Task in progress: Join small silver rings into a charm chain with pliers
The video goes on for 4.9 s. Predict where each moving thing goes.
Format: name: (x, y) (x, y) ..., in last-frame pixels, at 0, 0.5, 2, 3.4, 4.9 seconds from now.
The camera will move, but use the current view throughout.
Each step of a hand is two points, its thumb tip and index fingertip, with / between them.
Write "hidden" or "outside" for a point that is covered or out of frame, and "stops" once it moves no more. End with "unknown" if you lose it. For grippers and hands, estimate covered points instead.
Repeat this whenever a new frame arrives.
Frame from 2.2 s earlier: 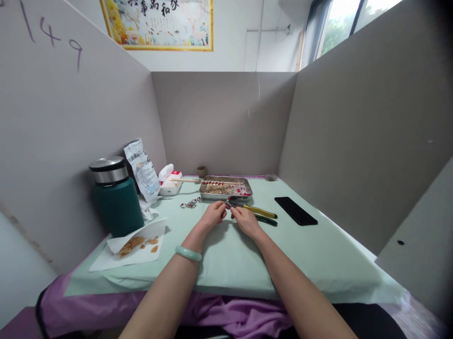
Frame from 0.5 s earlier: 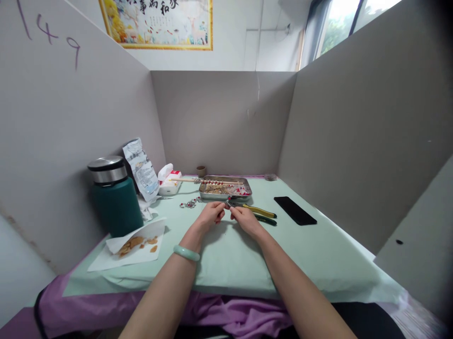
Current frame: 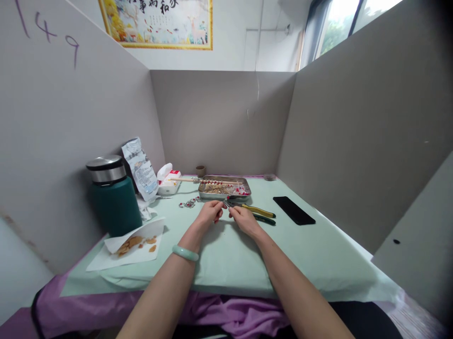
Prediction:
right hand: (230, 208)/(230, 218) (230, 208)/(231, 219) (225, 217)/(227, 227) (225, 213)/(227, 221) (227, 218)/(231, 228)

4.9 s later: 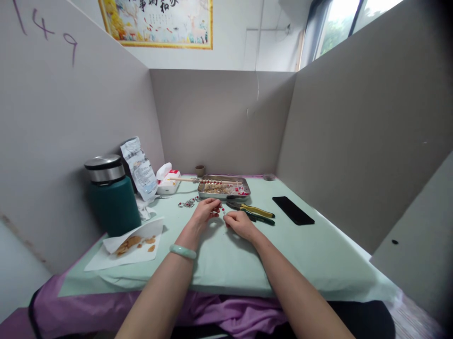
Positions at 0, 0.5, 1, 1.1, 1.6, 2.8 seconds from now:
silver chain with red beads: (220, 209) (220, 208) (219, 211) (220, 210) (221, 214) (219, 223)
left hand: (221, 201)/(220, 204) (222, 200)/(219, 204) (218, 200)/(216, 206) (218, 199)/(216, 205) (213, 199)/(214, 201) (132, 215)/(133, 214)
right hand: (226, 217)/(230, 228) (226, 215)/(229, 226) (223, 216)/(229, 225) (224, 214)/(231, 223) (229, 213)/(230, 220) (225, 227)/(230, 232)

